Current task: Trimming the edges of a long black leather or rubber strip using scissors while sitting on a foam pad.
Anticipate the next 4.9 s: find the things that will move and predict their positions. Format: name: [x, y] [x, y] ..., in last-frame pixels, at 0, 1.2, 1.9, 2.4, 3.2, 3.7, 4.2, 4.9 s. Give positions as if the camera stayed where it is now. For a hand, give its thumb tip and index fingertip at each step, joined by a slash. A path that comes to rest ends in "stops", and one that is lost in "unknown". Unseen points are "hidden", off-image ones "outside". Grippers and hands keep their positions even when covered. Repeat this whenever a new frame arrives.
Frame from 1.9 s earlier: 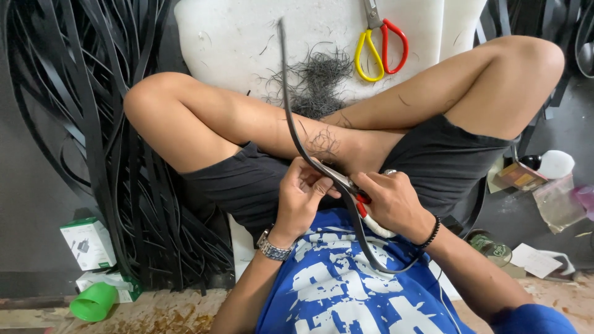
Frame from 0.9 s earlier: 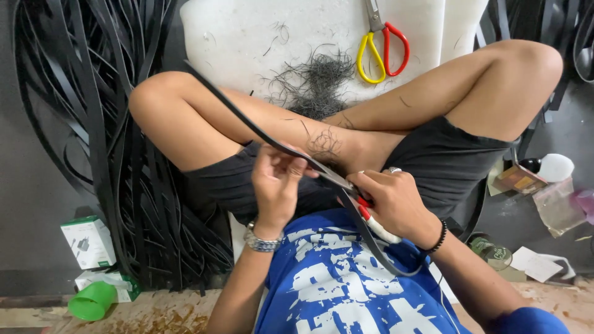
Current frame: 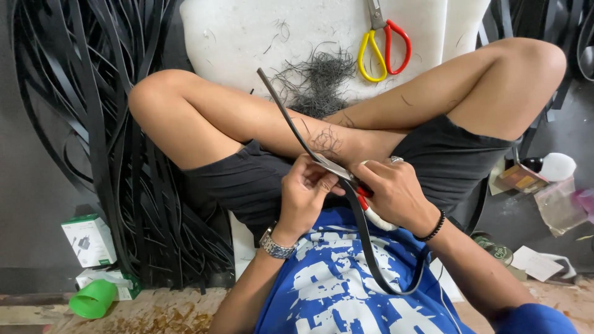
red scissors with white-wrapped handles: [359, 190] [359, 197] [359, 190] [357, 187] [357, 196] [355, 193] [354, 192] [389, 148]
long black leather strip: [371, 262] [376, 280] [360, 289] [357, 299] [361, 301] [358, 313] [347, 315] [347, 299]
left hand: [334, 172]/[326, 164] [294, 152]/[287, 144] [325, 168]/[319, 160] [338, 177]/[332, 168] [300, 154]/[302, 147] [293, 152]/[289, 145] [308, 160]/[303, 158] [286, 147]/[283, 139]
right hand: [355, 189]/[360, 184] [350, 194]/[346, 184] [348, 190]/[357, 184] [348, 188]/[355, 182] [338, 190]/[345, 190] [340, 192]/[340, 180] [341, 187]/[346, 183] [384, 161]/[392, 134]

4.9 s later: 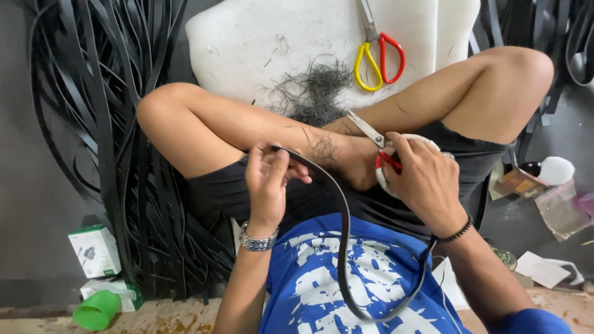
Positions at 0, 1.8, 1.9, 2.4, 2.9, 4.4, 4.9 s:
long black leather strip: hidden hidden hidden hidden outside outside [384, 93]
left hand: [287, 153]/[284, 146] outside/[140, 328] [135, 309]/[132, 303] [218, 117]/[220, 110] [250, 99]/[253, 94] [352, 120]/[381, 125] [345, 151]/[345, 177]

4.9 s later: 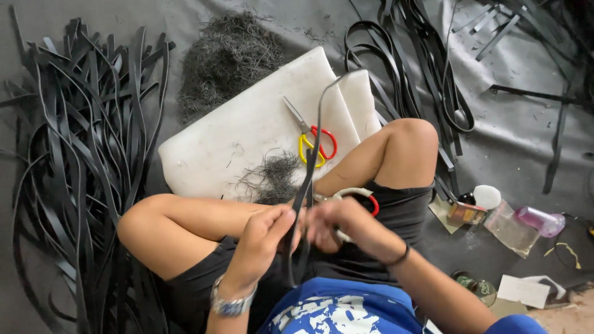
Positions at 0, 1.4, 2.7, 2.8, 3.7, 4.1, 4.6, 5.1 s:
long black leather strip: [313, 162] outside outside outside outside outside outside [298, 312]
left hand: [293, 210]/[299, 231] [279, 211]/[284, 219] [257, 213]/[261, 222] [231, 214]/[231, 224] [264, 217]/[272, 231] [260, 219]/[271, 231] [266, 209]/[272, 217] [236, 169]/[242, 179]
right hand: [315, 223]/[309, 233] [300, 231]/[289, 236] [297, 266]/[298, 276] [294, 279]/[295, 292] [273, 234]/[266, 243] [279, 228]/[270, 239] [279, 239]/[274, 243] [293, 238]/[288, 243]

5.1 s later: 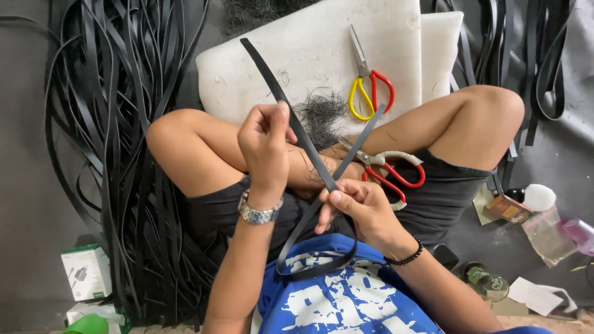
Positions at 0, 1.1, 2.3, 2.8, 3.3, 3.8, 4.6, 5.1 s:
red scissors with white-wrapped handles: [381, 168] [381, 168] [381, 168] [381, 168] [381, 168] [381, 168] [375, 172] [347, 221]
long black leather strip: [320, 270] [322, 48] [301, 55] [287, 68] [284, 73] [254, 77] [224, 83] [236, 83]
left hand: [286, 104]/[289, 117] outside [317, 158]/[331, 165] [305, 162]/[323, 157] [307, 150]/[321, 140] [294, 147]/[310, 141] [283, 179]/[276, 157] [298, 189]/[282, 160]
right hand: [330, 195]/[322, 199] [345, 157]/[356, 180] [303, 96]/[303, 117] [338, 181]/[331, 195] [330, 211]/[324, 211] [333, 209]/[327, 207] [373, 188]/[375, 154] [330, 229]/[332, 205]

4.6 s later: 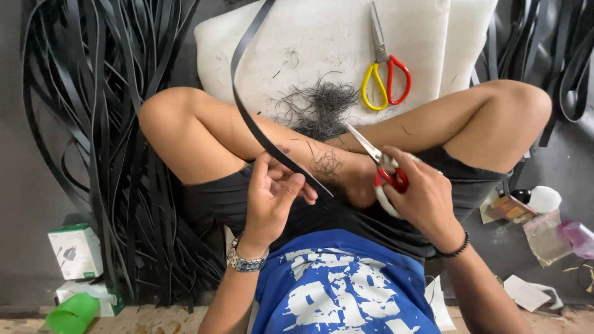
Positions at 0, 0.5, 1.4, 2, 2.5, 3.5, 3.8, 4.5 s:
red scissors with white-wrapped handles: [388, 169] [359, 222] [360, 225] [357, 224] [365, 220] [355, 227] stops
long black leather strip: [235, 65] [247, 65] [257, 65] [267, 68] [273, 66] [268, 70] [266, 76] [274, 80]
left hand: [295, 176]/[288, 151] [310, 187]/[294, 154] [316, 191]/[301, 159] [323, 200]/[308, 164] [326, 200]/[314, 166] [301, 185]/[281, 156] [301, 186]/[280, 159] [310, 189]/[290, 161]
right hand: [386, 185]/[391, 150] [342, 231]/[344, 204] [341, 224]/[344, 206] [340, 224]/[344, 209] [345, 220]/[347, 218] [339, 228]/[336, 211] stops

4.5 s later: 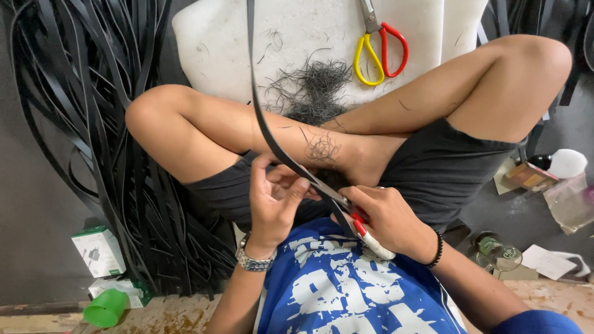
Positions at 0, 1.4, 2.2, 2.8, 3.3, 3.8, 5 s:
red scissors with white-wrapped handles: [356, 214] [365, 211] [383, 212] [361, 209] [360, 206] [361, 202] [383, 214]
long black leather strip: [252, 70] [281, 78] [260, 87] [275, 101] [284, 108] [284, 113] [282, 118]
left hand: [303, 181]/[281, 153] [334, 196]/[318, 165] [301, 162]/[289, 139] [315, 175]/[304, 160] [321, 179]/[309, 162] [323, 181]/[312, 164] [313, 159]/[305, 148]
right hand: [341, 216]/[337, 202] [349, 207]/[362, 208] [363, 203]/[376, 200] [347, 205]/[354, 202] [345, 204]/[358, 200] [345, 202]/[360, 200] [369, 214]/[375, 203]

